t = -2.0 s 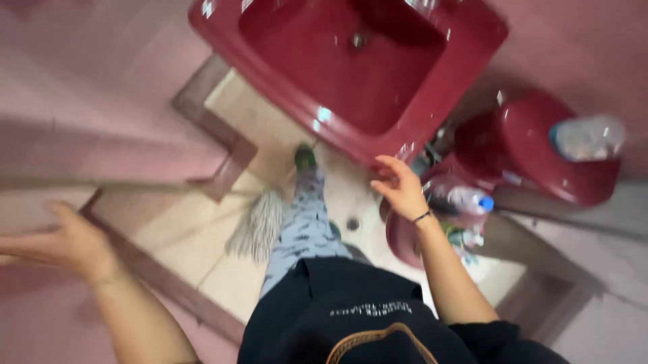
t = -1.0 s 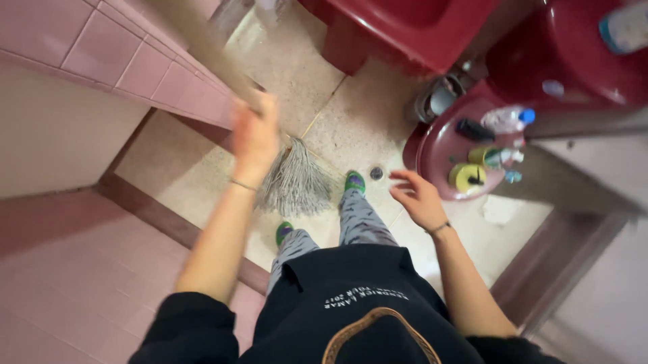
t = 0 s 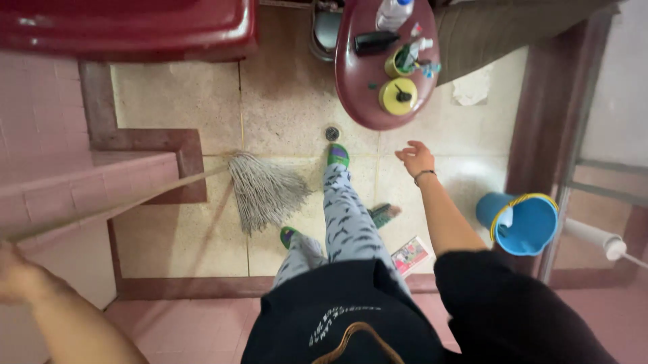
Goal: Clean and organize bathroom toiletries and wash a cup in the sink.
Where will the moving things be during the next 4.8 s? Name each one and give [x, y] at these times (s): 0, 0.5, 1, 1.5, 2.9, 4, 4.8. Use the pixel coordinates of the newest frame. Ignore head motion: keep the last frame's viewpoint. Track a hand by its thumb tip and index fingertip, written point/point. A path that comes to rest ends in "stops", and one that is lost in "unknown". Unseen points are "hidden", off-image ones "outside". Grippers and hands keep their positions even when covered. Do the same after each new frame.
yellow soap dispenser with black pump: [398, 96] [403, 99] [404, 100] [328, 130] outside outside outside
right hand: [396, 153]/[408, 143] [402, 103]/[413, 96] [403, 99]/[412, 91] [345, 129]/[340, 111] outside outside outside

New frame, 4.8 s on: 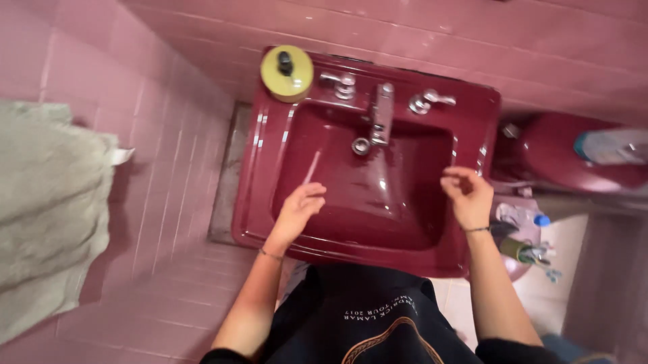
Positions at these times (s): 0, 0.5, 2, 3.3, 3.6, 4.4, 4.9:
green cup: [513, 249] [513, 249] [548, 307] outside [576, 359] outside outside
bunch of toothbrushes and toothpaste: [539, 256] [539, 256] [519, 297] [557, 311] [535, 291] [518, 271] [510, 254]
left hand: [320, 201]/[320, 186] [380, 220]/[384, 208] [530, 315]/[530, 294] outside outside/[609, 343] [644, 341]/[634, 332] outside
right hand: [443, 182]/[447, 172] [463, 300]/[463, 294] [535, 325]/[550, 309] outside/[614, 352] outside/[578, 344] outside outside

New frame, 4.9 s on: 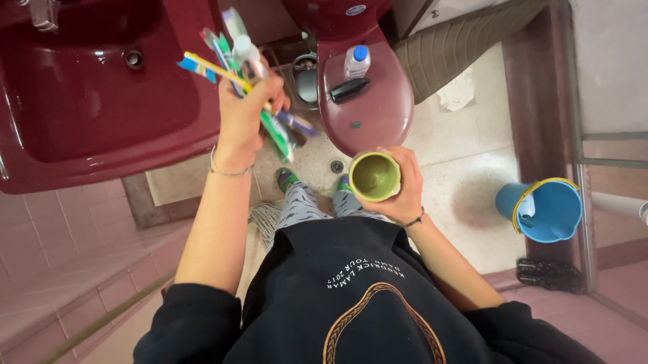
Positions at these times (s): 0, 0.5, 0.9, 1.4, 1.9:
green cup: [375, 176] [350, 134] [352, 132] [428, 177] [446, 185]
bunch of toothbrushes and toothpaste: [250, 86] [274, 142] [286, 88] [366, 108] [383, 85]
left hand: [277, 80]/[266, 69] [285, 125]/[283, 120] [305, 89]/[296, 83] [371, 110]/[366, 99] [389, 81]/[388, 71]
right hand: [357, 192]/[382, 153] [331, 156]/[359, 108] [332, 151]/[364, 112] [411, 187]/[442, 167] [430, 192]/[455, 177]

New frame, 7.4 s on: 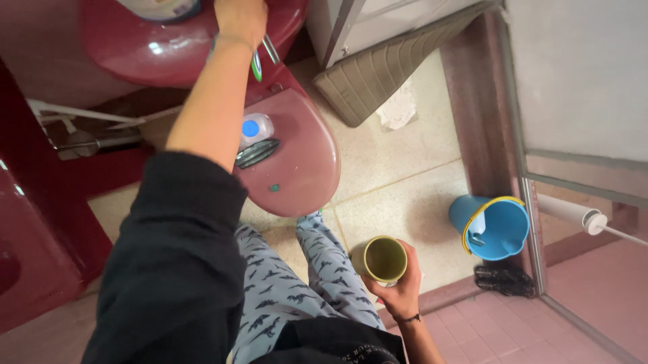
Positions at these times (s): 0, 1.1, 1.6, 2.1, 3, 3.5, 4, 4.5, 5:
green cup: [382, 259] [389, 269] [411, 309] outside outside outside [497, 359] [515, 341] [523, 310]
bunch of toothbrushes and toothpaste: hidden [325, 176] [320, 216] [249, 341] hidden hidden hidden hidden hidden
right hand: [365, 275]/[389, 243] [376, 283]/[395, 253] [390, 333]/[427, 286] outside outside outside/[467, 353] outside/[516, 323] outside/[538, 302] [486, 350]/[544, 267]

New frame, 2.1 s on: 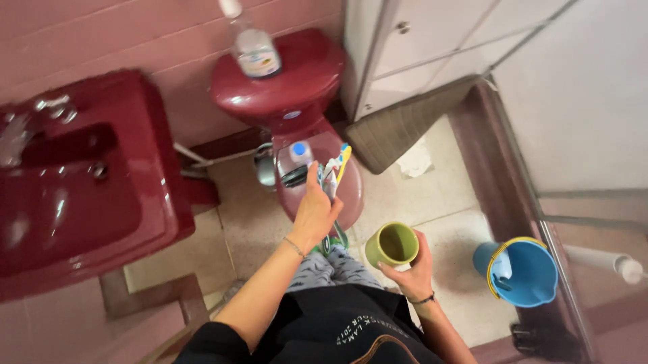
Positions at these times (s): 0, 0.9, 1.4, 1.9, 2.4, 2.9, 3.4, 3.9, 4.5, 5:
green cup: [393, 246] [410, 234] [421, 241] [436, 225] [436, 199] [437, 183] [436, 176] [437, 171] [485, 149] [513, 54]
bunch of toothbrushes and toothpaste: [330, 187] [441, 59] outside outside outside outside outside outside outside outside
left hand: [336, 199]/[310, 163] [440, 88]/[426, 11] outside outside outside outside outside outside outside outside
right hand: [379, 262]/[401, 231] [393, 250]/[418, 221] [406, 257]/[424, 224] [422, 238]/[444, 207] [421, 213]/[443, 182] [423, 199]/[443, 167] [423, 192]/[443, 159] [424, 188]/[444, 153] [469, 175]/[498, 113] [530, 84]/outside

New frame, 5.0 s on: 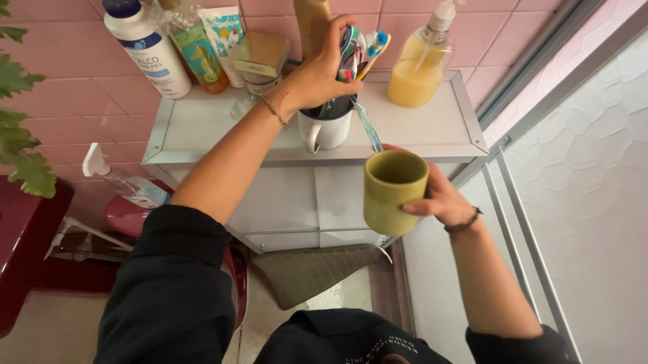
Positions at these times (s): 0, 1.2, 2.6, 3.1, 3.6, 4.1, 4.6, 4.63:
green cup: [395, 191] [410, 196] [397, 187] [385, 183] [368, 186] [355, 178] [305, 252] [301, 262]
bunch of toothbrushes and toothpaste: [352, 63] [345, 76] [339, 76] [339, 76] [339, 76] [339, 76] hidden hidden
translucent teal toothbrush: [368, 126] [380, 107] [386, 92] [373, 105] [293, 48] hidden hidden hidden
left hand: [360, 88]/[353, 20] [317, 53]/[320, 1] [348, 37]/outside [343, 87]/[335, 56] [306, 38]/[307, 22] [271, 62]/[252, 33] [276, 281]/[286, 261] [275, 292]/[286, 268]
right hand: [406, 212]/[383, 150] [427, 215]/[398, 162] [419, 207]/[386, 143] [410, 196]/[371, 148] [374, 211]/[359, 144] [353, 213]/[343, 151] [322, 274]/[281, 235] [319, 285]/[279, 247]

